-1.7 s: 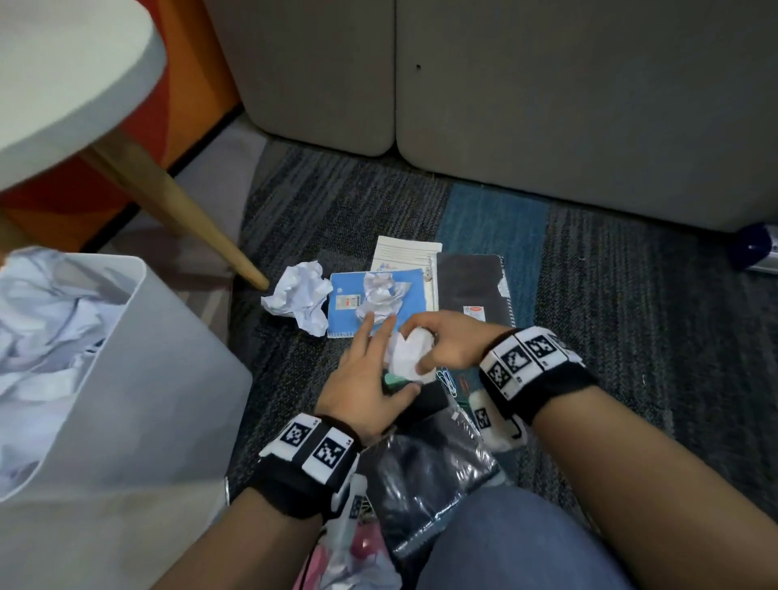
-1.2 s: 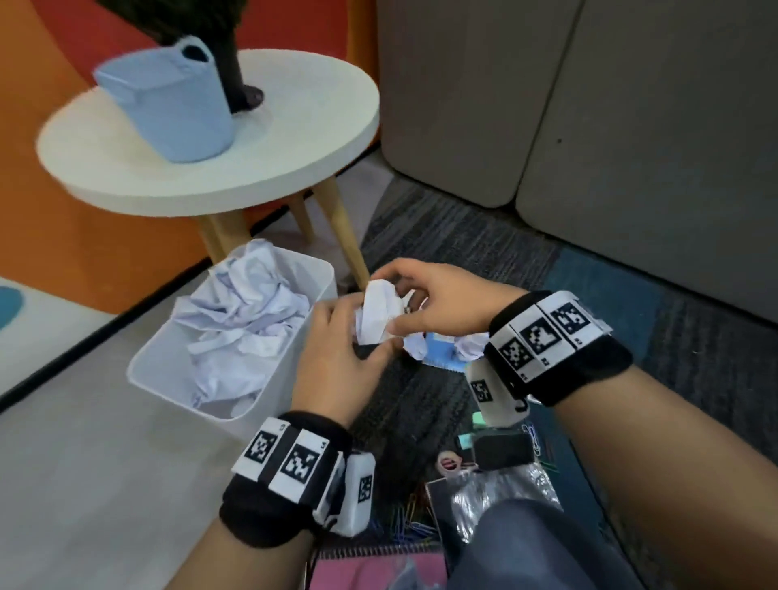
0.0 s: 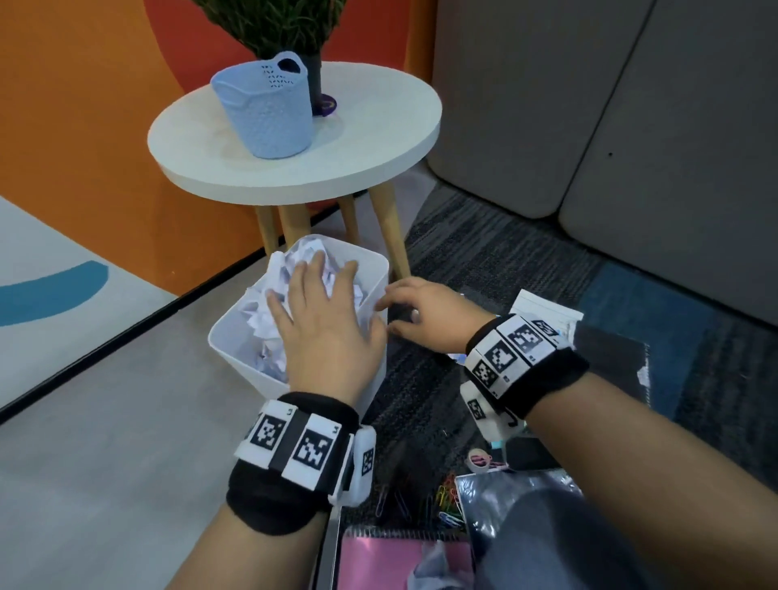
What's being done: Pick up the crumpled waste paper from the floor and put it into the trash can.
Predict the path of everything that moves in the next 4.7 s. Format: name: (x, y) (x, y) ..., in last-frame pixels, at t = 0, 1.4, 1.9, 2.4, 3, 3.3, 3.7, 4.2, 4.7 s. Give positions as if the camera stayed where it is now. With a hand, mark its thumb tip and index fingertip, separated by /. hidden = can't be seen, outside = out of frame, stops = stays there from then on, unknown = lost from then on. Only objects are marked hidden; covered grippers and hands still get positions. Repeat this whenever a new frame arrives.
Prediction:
crumpled white paper ball: hidden outside (539, 395) (419, 302) (281, 323) hidden hidden hidden hidden
left hand: (375, 314)/(350, 263) (520, 508)/(523, 491) (546, 408)/(539, 361) (396, 324)/(404, 281) (302, 335)/(311, 321) (310, 331)/(298, 295) (455, 339)/(462, 303) (506, 463)/(513, 446) (510, 533)/(521, 520)
right hand: (388, 326)/(374, 308) (597, 576)/(586, 564) (543, 375)/(540, 371) (435, 298)/(432, 285) (350, 327)/(335, 312) (362, 341)/(343, 320) (449, 338)/(441, 327) (573, 487)/(558, 472) outside

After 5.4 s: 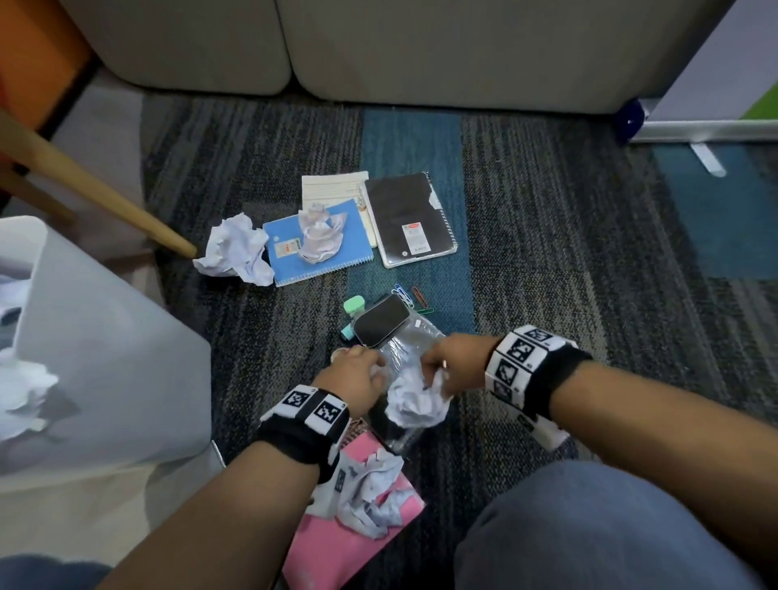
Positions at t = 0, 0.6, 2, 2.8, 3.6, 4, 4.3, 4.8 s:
crumpled white paper ball: (416, 397) (237, 233) outside hidden hidden hidden hidden hidden
crumpled white paper ball: (371, 493) (371, 493) (371, 493) (371, 493) (371, 493) (352, 500) (366, 478) (324, 281)
left hand: (384, 371)/(382, 363) (280, 254)/(259, 221) outside outside (317, 348)/(315, 336) (331, 391)/(332, 384) (334, 379)/(332, 383) (336, 298)/(300, 258)
right hand: (444, 396)/(428, 383) (293, 244)/(276, 227) (70, 291)/(57, 271) (65, 248)/(56, 235) (351, 374)/(345, 353) (377, 513)/(359, 462) (369, 469)/(366, 444) (337, 278)/(335, 257)

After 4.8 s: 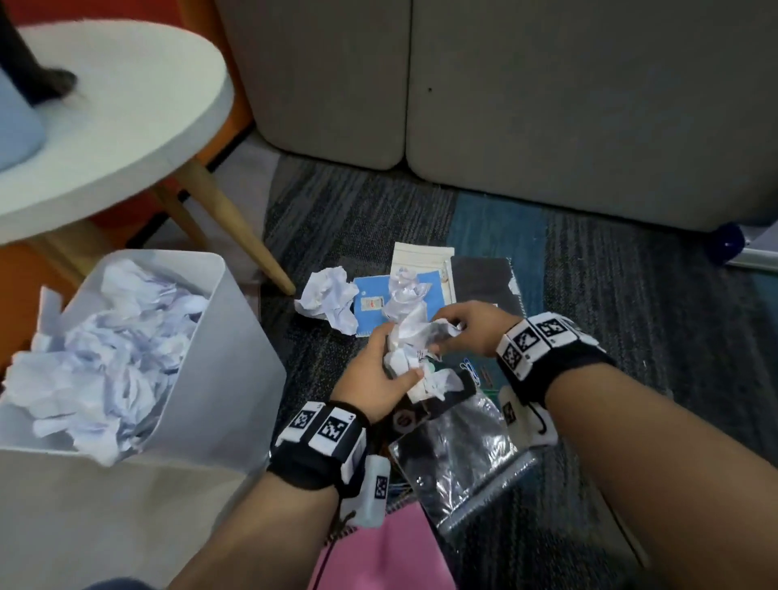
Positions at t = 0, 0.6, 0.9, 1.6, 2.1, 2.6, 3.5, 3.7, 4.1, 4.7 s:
crumpled white paper ball: (416, 349) (229, 234) (64, 273) (99, 318) hidden hidden hidden hidden hidden hidden
crumpled white paper ball: (406, 293) (406, 293) (406, 293) (406, 293) (406, 293) (406, 293) (367, 301) (331, 294) (238, 250) (118, 307)
left hand: (427, 369)/(399, 325) (255, 267)/(202, 222) (75, 300)/(30, 251) (159, 343)/(165, 314) (208, 293)/(208, 259) (313, 309)/(315, 286) (337, 341)/(309, 296) (343, 331)/(293, 273) (255, 280)/(214, 237) (159, 340)/(101, 287)
right hand: (428, 350)/(428, 329) (351, 285)/(337, 249) (317, 285)/(303, 264) (184, 325)/(121, 311) (222, 282)/(191, 259) (384, 281)/(370, 267) (358, 310)/(365, 294) (327, 311)/(321, 286) (271, 276)/(248, 232) (164, 325)/(119, 303)

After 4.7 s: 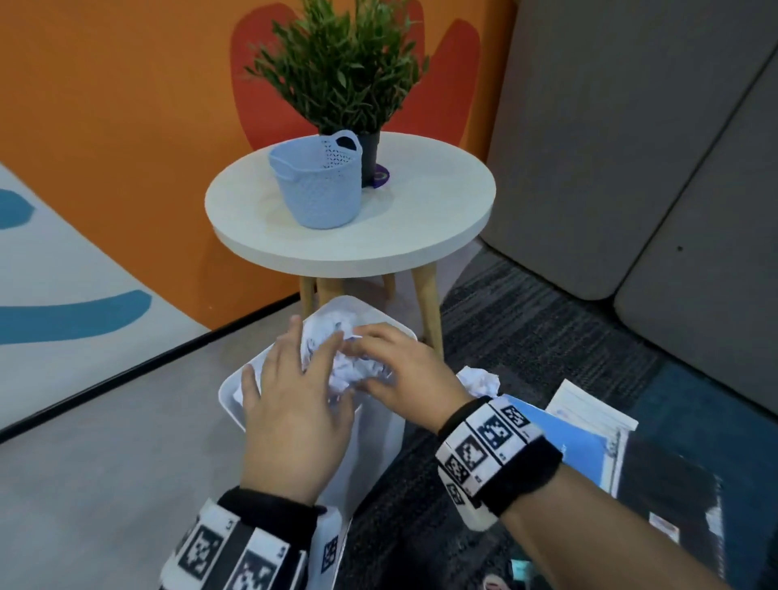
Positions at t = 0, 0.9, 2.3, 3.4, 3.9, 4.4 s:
crumpled white paper ball: (478, 382) (478, 382) (486, 438) (328, 384) (324, 368) (309, 391)
left hand: (352, 394)/(340, 335) (455, 412)/(469, 380) (483, 446)/(471, 393) (313, 366)/(325, 342) (317, 387)/(329, 375) (332, 357)/(333, 312)
right hand: (358, 381)/(341, 348) (463, 369)/(458, 363) (483, 416)/(466, 420) (342, 379)/(326, 367) (348, 384)/(350, 389) (378, 367)/(381, 361)

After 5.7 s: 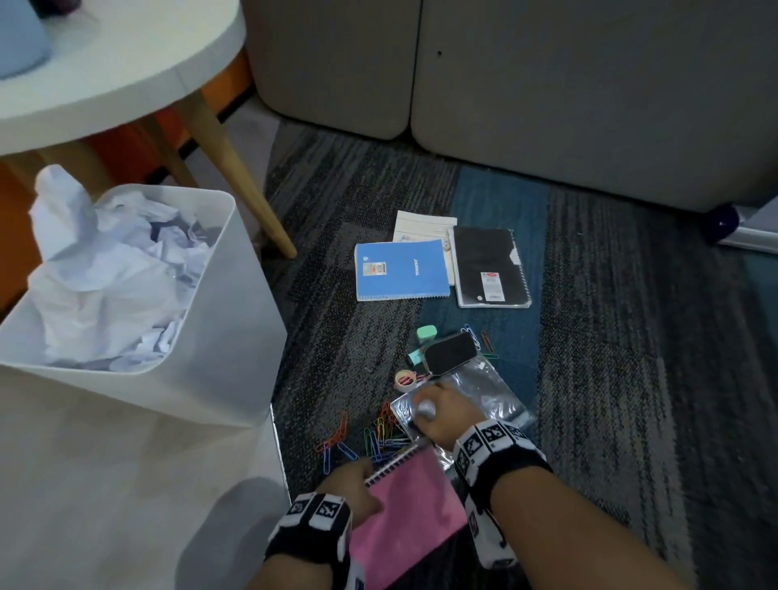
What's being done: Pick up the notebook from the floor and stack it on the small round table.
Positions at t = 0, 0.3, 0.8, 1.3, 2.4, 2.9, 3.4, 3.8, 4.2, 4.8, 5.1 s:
pink spiral notebook: (405, 513) (393, 368) (335, 173) (237, 39) (153, 65) stops
black notebook in shiny plastic wrap: (472, 404) (472, 404) (472, 404) (472, 404) (472, 404) (468, 411) (462, 416) (484, 303) (435, 187) (346, 202) (333, 146)
left hand: (382, 506)/(375, 484) (378, 367)/(368, 352) (317, 150)/(285, 146) (258, 90)/(210, 24) (390, 210)/(399, 182) (426, 422)/(420, 407) (408, 411)/(402, 404) (427, 332)/(414, 312) (403, 212)/(411, 213) (320, 153)/(309, 131) (303, 109)/(246, 42)
right hand: (416, 417)/(413, 405) (405, 323)/(427, 292) (369, 201)/(379, 176) (261, 17)/(283, 23) (405, 205)/(407, 200) (493, 422)/(500, 411) (490, 395)/(506, 393) (510, 282)/(512, 270) (482, 196)/(488, 185) (380, 201)/(375, 198) (376, 133)/(368, 134)

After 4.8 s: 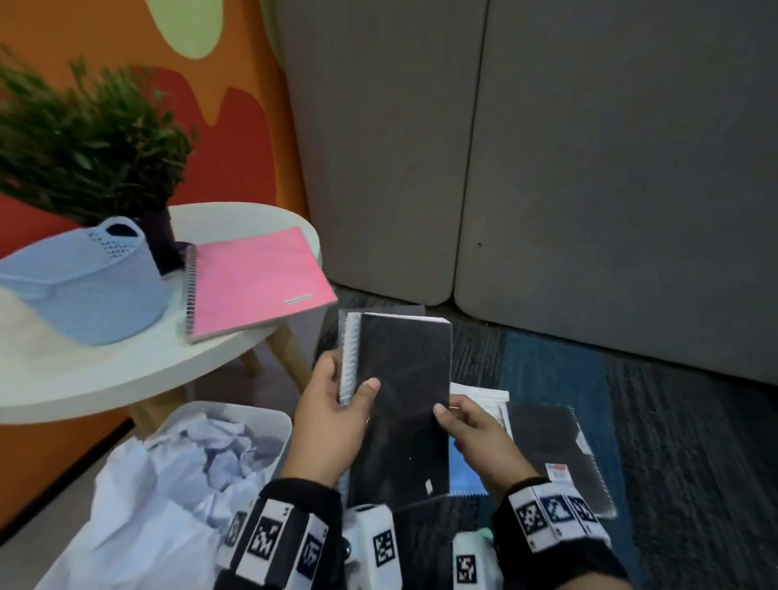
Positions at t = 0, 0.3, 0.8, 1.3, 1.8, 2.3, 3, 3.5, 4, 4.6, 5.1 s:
black notebook in shiny plastic wrap: (396, 405) (387, 352) (305, 274) (286, 273) (234, 279) stops
blue spiral notebook: (464, 468) (464, 468) (464, 468) (464, 468) (464, 468) (464, 468) (441, 351) (364, 280) (279, 260) (247, 265) (263, 264)
left hand: (376, 378)/(367, 362) (366, 356)/(320, 304) (295, 307)/(306, 268) (313, 296)/(302, 261) (429, 437)/(415, 418) (438, 494)/(408, 486) (412, 321)/(411, 294) (335, 283)/(299, 210) (238, 295)/(225, 254) (274, 306)/(248, 283) (453, 407)/(453, 384)
right hand: (433, 408)/(427, 403) (431, 349)/(422, 350) (329, 257)/(329, 263) (335, 270)/(339, 263) (462, 422)/(457, 418) (496, 498)/(491, 490) (465, 369)/(509, 332) (416, 277)/(408, 277) (322, 255)/(311, 259) (297, 265)/(303, 273) (528, 419)/(524, 421)

